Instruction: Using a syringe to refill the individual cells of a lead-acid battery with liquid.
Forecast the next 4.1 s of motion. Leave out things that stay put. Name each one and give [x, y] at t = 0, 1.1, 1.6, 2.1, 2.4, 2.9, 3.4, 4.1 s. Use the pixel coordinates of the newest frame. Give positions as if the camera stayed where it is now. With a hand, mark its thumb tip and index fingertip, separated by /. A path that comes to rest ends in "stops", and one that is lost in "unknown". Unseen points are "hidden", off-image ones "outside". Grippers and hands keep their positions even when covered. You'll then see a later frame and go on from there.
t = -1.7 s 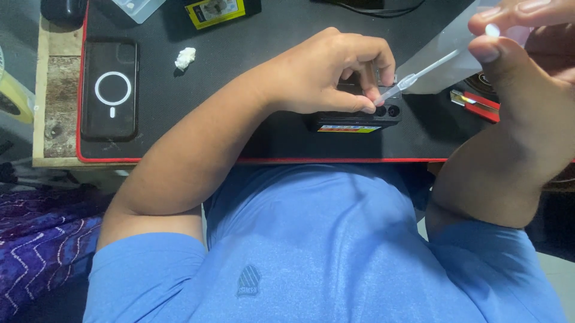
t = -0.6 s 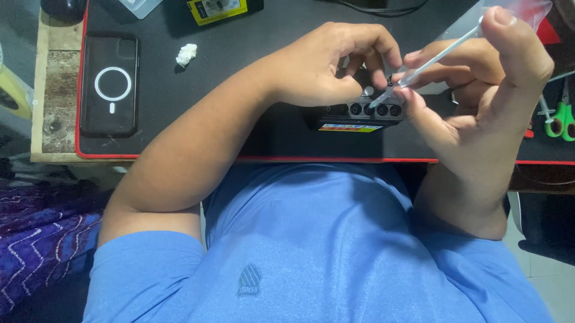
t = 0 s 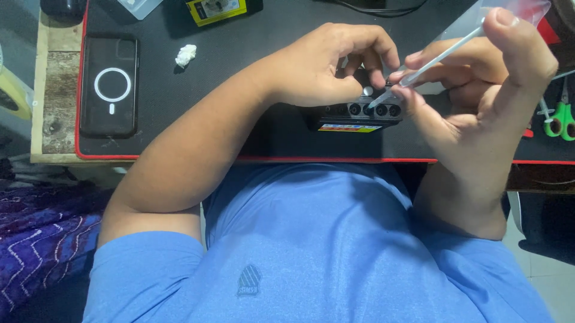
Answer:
clear plastic syringe with white plunger: [408, 80] hidden hidden [539, 80] [486, 85] [447, 87] [420, 94] [407, 97]
left hand: [352, 86]/[392, 72] [355, 77]/[396, 54] [354, 77]/[396, 56] [358, 74]/[396, 55] [357, 78]/[394, 62] [356, 84]/[391, 72] [362, 83]/[390, 76] [386, 86]/[398, 81]

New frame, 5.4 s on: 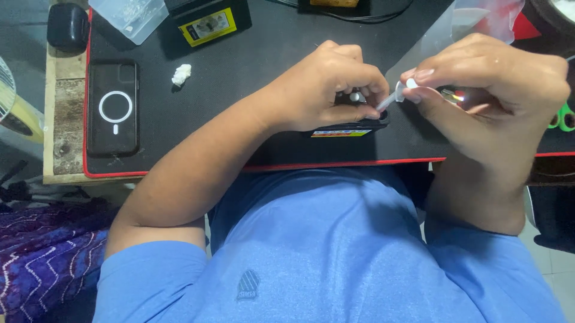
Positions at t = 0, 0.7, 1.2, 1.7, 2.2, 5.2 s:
clear plastic syringe with white plunger: [394, 97] [402, 89] [403, 87] [403, 87] [402, 88] hidden
left hand: [377, 116]/[380, 106] [377, 120]/[381, 96] [375, 118]/[380, 96] [374, 119]/[379, 97] [374, 119]/[380, 96] [360, 55]/[379, 56]
right hand: [399, 75]/[415, 79] [447, 62]/[491, 33] [465, 52]/[508, 20] [464, 55]/[506, 20] [468, 50]/[515, 16] unknown

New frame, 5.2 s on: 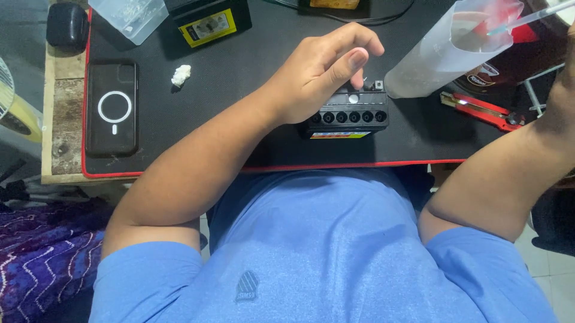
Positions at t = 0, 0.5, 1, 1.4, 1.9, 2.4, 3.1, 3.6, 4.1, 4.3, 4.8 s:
clear plastic syringe with white plunger: hidden hidden [508, 76] [436, 88] [399, 97] [390, 99] [392, 93] [403, 87] stops
left hand: [362, 56]/[380, 57] [360, 57]/[380, 57] [359, 53]/[377, 54] [359, 54]/[381, 54] [362, 54]/[379, 59] [379, 118]/[380, 108] [374, 115]/[376, 107] stops

